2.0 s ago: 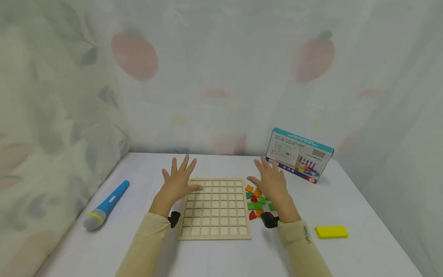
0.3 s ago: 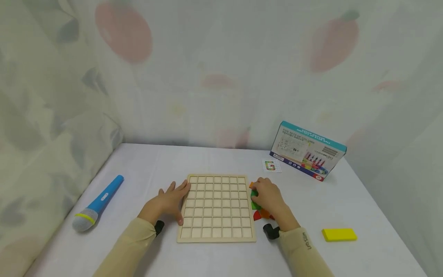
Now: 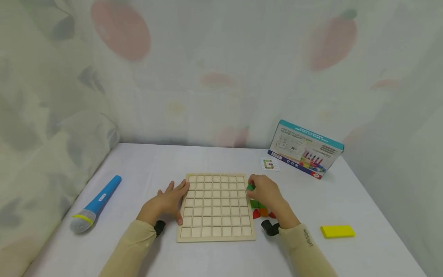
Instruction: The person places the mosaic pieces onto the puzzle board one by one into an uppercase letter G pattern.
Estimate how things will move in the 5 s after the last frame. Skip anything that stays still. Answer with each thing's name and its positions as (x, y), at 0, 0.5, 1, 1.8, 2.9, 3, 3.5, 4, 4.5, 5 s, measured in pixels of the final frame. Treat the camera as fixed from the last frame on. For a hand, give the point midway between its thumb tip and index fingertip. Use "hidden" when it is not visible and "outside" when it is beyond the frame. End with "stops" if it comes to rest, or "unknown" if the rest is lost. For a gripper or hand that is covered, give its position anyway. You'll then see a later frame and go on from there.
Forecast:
dark green quarter-circle tile: (251, 188) (234, 193) (211, 186) (202, 184) stops
right hand: (243, 190) (228, 195) (206, 188) (195, 188) (193, 191) (193, 189) (193, 187) (198, 183) (249, 181) (267, 192)

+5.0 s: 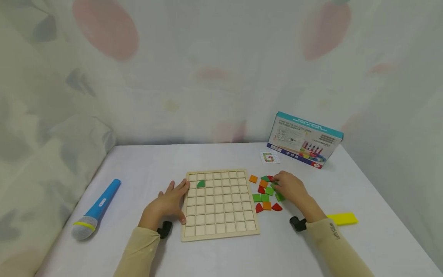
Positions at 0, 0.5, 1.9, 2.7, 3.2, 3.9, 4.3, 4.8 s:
light green square tile: (276, 185) (276, 186) (209, 183) stops
orange square tile: (264, 184) (264, 184) (264, 184) (264, 184) (263, 184) (263, 184) (264, 184) (252, 175)
right hand: (268, 186) (271, 189) (204, 185) (210, 182) (248, 179) (257, 185) (258, 187) (245, 179)

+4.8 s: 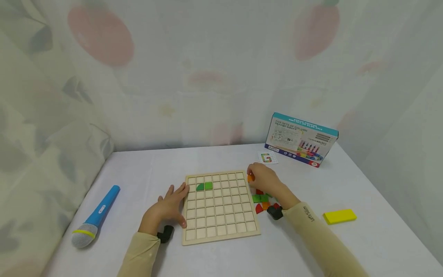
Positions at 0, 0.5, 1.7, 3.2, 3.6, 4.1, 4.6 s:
orange square tile: (251, 176) (218, 183) stops
dark green quarter-circle tile: (264, 179) (264, 179) hidden (264, 180) (261, 180) (262, 180) (251, 176)
right hand: (244, 181) (211, 185) (230, 182) (257, 184) (255, 184) (255, 183) (244, 178)

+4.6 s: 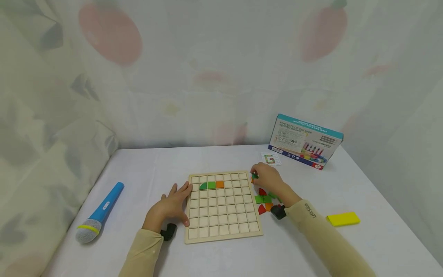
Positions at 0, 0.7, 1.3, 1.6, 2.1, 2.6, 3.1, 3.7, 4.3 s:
dark green quarter-circle tile: (255, 176) (228, 183) stops
light green square tile: (282, 198) (282, 198) (282, 198) (282, 198) (282, 198) (283, 196) (251, 186) (205, 191) (202, 193)
right hand: (248, 179) (220, 186) (222, 184) (239, 180) (274, 193) (277, 199) (244, 189) (201, 195) (196, 196)

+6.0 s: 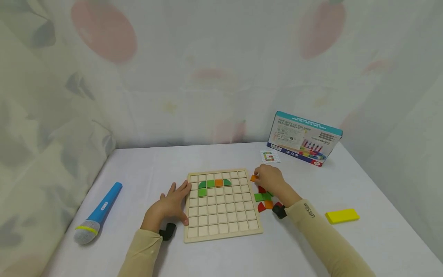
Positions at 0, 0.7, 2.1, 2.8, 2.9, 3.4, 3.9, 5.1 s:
orange square tile: (254, 178) (251, 177) (201, 199) stops
light green square tile: (272, 191) (272, 191) (272, 191) (272, 191) (272, 191) (271, 190) (273, 188) (201, 208)
right hand: (250, 180) (246, 180) (196, 202) (202, 200) (210, 195) (264, 192) (267, 193) (198, 212)

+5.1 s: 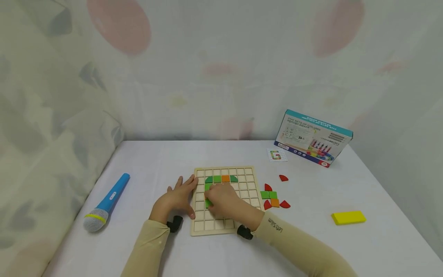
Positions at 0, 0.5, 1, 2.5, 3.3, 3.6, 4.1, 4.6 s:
red quarter-circle tile: (284, 205) (284, 205) (284, 205) (284, 204) (289, 196) (291, 193) (312, 208) (293, 203)
right hand: (205, 207) (203, 207) (209, 203) (277, 203) (281, 206) (282, 199) (302, 213) (288, 207)

